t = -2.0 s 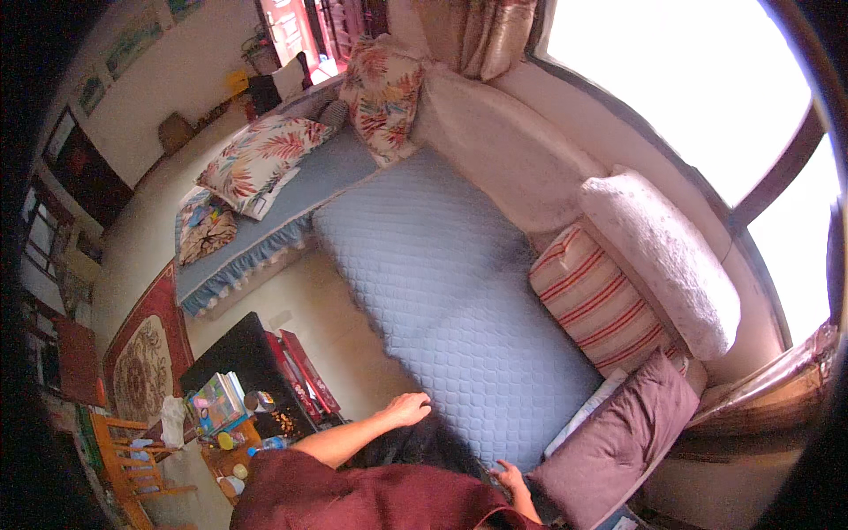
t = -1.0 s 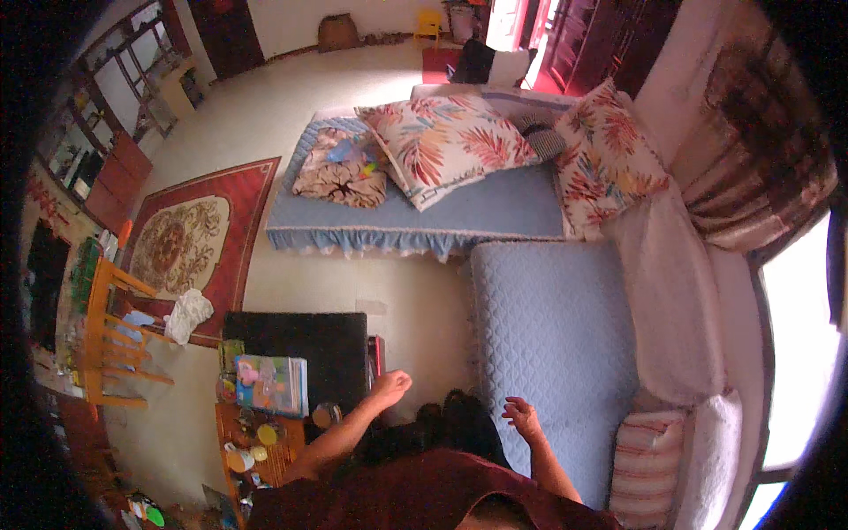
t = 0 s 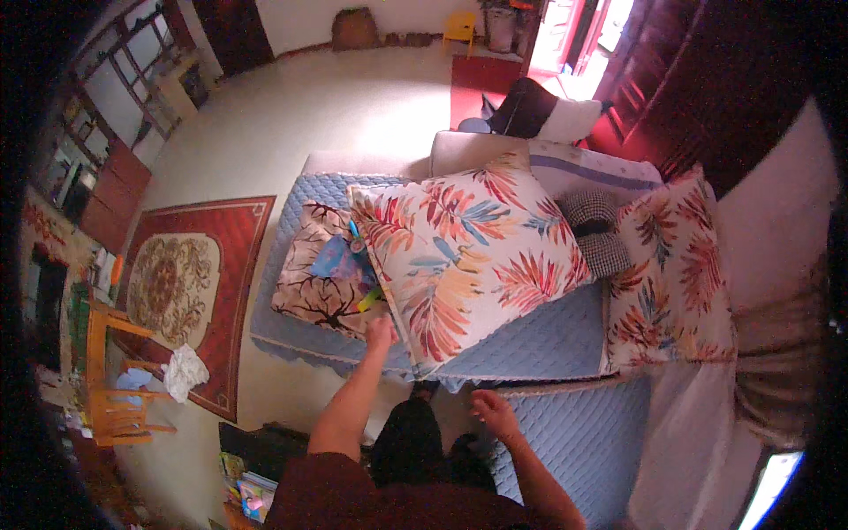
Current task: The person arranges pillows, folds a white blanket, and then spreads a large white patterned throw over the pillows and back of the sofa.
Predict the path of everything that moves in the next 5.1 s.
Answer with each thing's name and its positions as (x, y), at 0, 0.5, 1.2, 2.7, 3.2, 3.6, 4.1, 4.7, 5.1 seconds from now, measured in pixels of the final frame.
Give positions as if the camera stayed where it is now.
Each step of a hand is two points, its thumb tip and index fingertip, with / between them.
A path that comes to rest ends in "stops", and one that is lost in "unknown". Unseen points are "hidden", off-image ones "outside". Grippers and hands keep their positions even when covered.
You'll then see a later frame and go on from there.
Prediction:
large leaf-print pillow: (461, 258) (448, 253) (509, 302) (610, 510) (615, 508) (627, 510) (611, 498) (601, 485) (595, 491)
left hand: (386, 314)/(392, 327) (394, 291)/(390, 305) (528, 483)/(534, 476) (463, 437)/(466, 430) (461, 507)/(462, 499) outside/(640, 517) (672, 485)/(664, 479) (594, 441)/(582, 440) (583, 444)/(574, 440)
right hand: (476, 402)/(474, 395) (436, 344)/(437, 337) (477, 373)/(496, 343) outside outside (539, 499)/(573, 522) (494, 521)/(506, 518) outside outside

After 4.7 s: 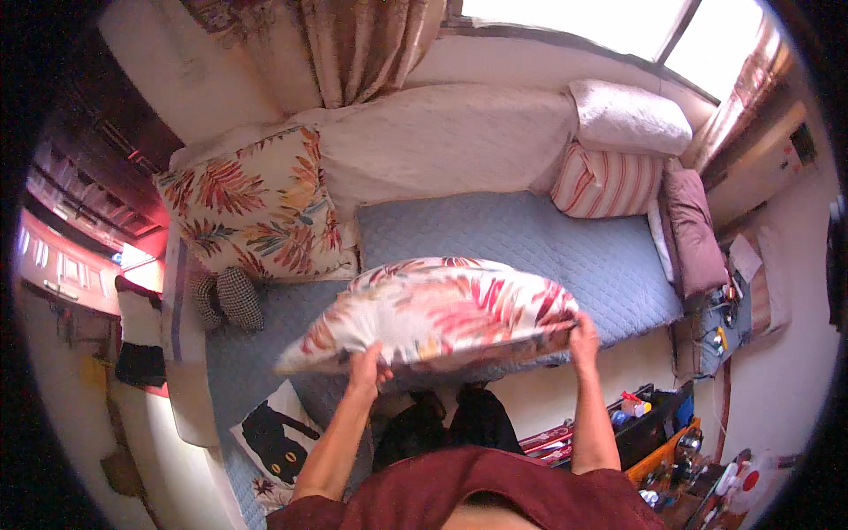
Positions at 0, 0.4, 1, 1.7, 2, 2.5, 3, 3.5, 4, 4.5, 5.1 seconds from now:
large leaf-print pillow: (437, 315) (444, 319) (503, 143) (495, 172) (473, 159) (459, 160) (460, 159) (458, 155) (446, 160) (451, 161) (449, 147)
left hand: (379, 342)/(385, 347) (386, 349)/(389, 349) (368, 117)/(376, 117) (458, 146)/(463, 160) (414, 135)/(412, 149) (420, 206)/(409, 163) (415, 182)/(412, 138) (402, 172)/(404, 140) (405, 300)/(386, 288) (351, 173)/(331, 174) (357, 140)/(335, 128)
right hand: (584, 326)/(582, 313) (595, 318)/(591, 308) (646, 118)/(641, 111) (577, 202)/(582, 197) (546, 163)/(554, 140) (528, 174)/(542, 137) (515, 172)/(520, 130) (529, 165)/(533, 128) (516, 202)/(516, 168) (568, 146)/(584, 151) (553, 116)/(564, 101)

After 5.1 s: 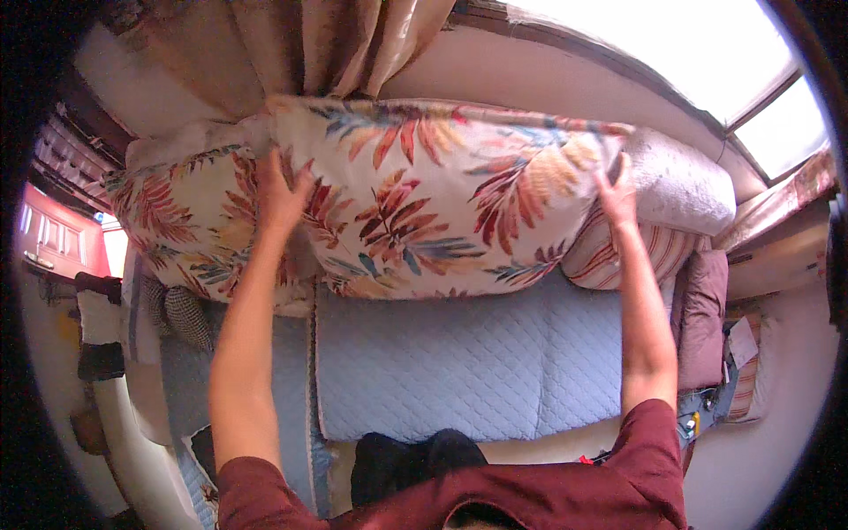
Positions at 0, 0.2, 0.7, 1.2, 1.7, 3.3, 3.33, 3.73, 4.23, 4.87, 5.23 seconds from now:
left hand: (310, 172)/(285, 149) (349, 226)/(343, 176) (350, 219)/(344, 181) (370, 482)/(369, 485) (365, 463)/(367, 463) outside outside outside outside outside outside
right hand: (597, 173)/(616, 154) (535, 212)/(551, 169) (522, 206)/(536, 164) (495, 402)/(497, 381) (438, 411)/(434, 401) (299, 471)/(299, 471) (295, 483)/(294, 483) outside outside outside outside

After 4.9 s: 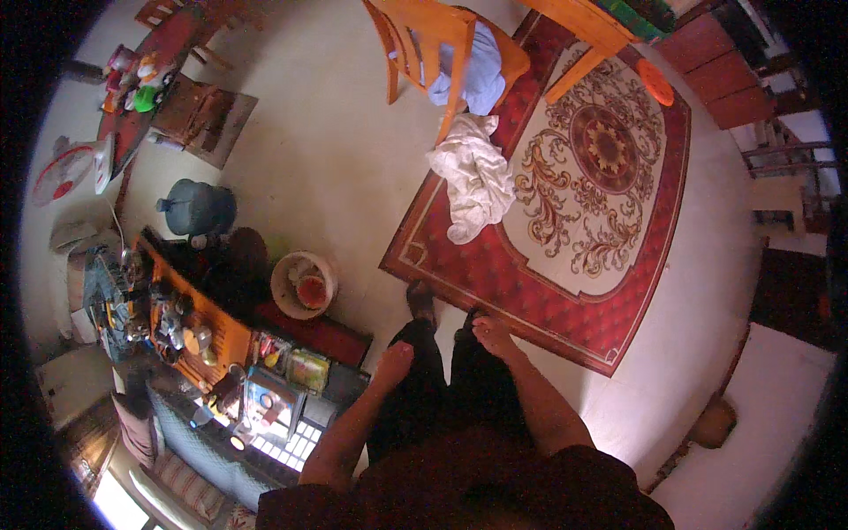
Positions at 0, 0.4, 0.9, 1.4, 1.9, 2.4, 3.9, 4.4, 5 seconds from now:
white lace throw: (473, 175) (473, 175) (473, 175) (456, 182) (445, 369) (475, 499) outside (468, 425) (508, 339)
left hand: (412, 353)/(407, 351) (441, 343)/(437, 340) (431, 343)/(427, 338) (457, 328)/(438, 317) (434, 397)/(425, 378) outside outside (529, 504)/(529, 507) (554, 462)/(544, 463)
right hand: (475, 328)/(472, 322) (481, 274)/(482, 270) (495, 236)/(497, 230) (483, 259)/(481, 256) (511, 309)/(500, 307) (487, 417)/(486, 418) outside (357, 294)/(283, 288) (383, 155)/(325, 162)

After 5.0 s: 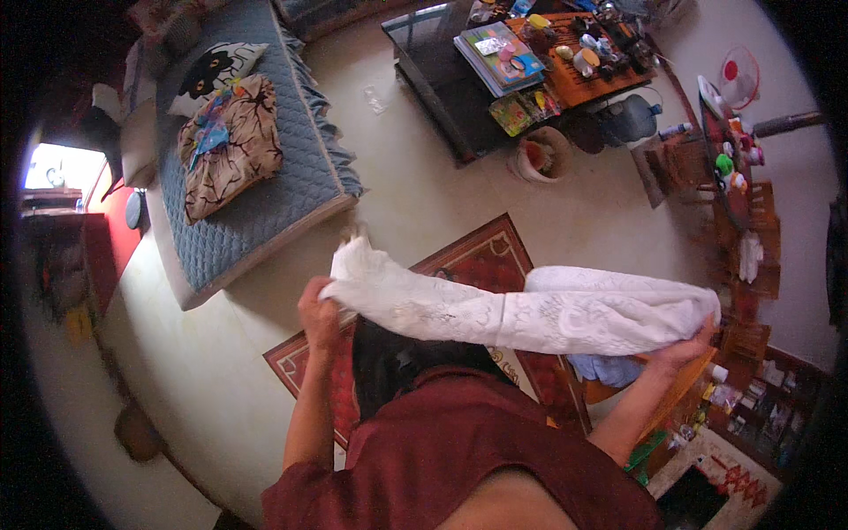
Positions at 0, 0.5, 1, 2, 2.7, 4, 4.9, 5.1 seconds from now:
white lace throw: (523, 311) (503, 270) (554, 270) (593, 281) (448, 266) outside hidden hidden
left hand: (337, 293)/(340, 280) (456, 220)/(462, 209) (481, 208)/(479, 197) (599, 420)/(628, 401) (441, 264)/(444, 251) unknown
right hand: (704, 321)/(702, 298) (558, 292)/(552, 274) (668, 272)/(636, 251) unknown

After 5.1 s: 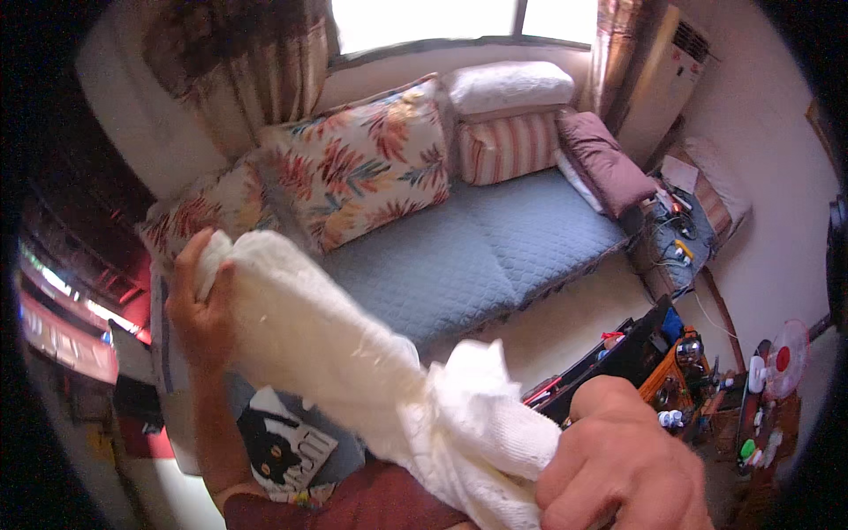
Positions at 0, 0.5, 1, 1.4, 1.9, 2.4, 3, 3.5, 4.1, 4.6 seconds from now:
white lace throw: (378, 378) (473, 196) (458, 175) (501, 180) (505, 165) (562, 119) (564, 122) (547, 127) (539, 102) (531, 97)
left hand: (238, 257)/(218, 227) (263, 156)/(252, 139) (386, 149)/(377, 120) (487, 171)/(489, 165) (435, 158)/(439, 150) (449, 103)/(443, 107) (466, 110)/(458, 112) (447, 103)/(449, 102) (472, 100)/(476, 86) (476, 74)/(474, 71)

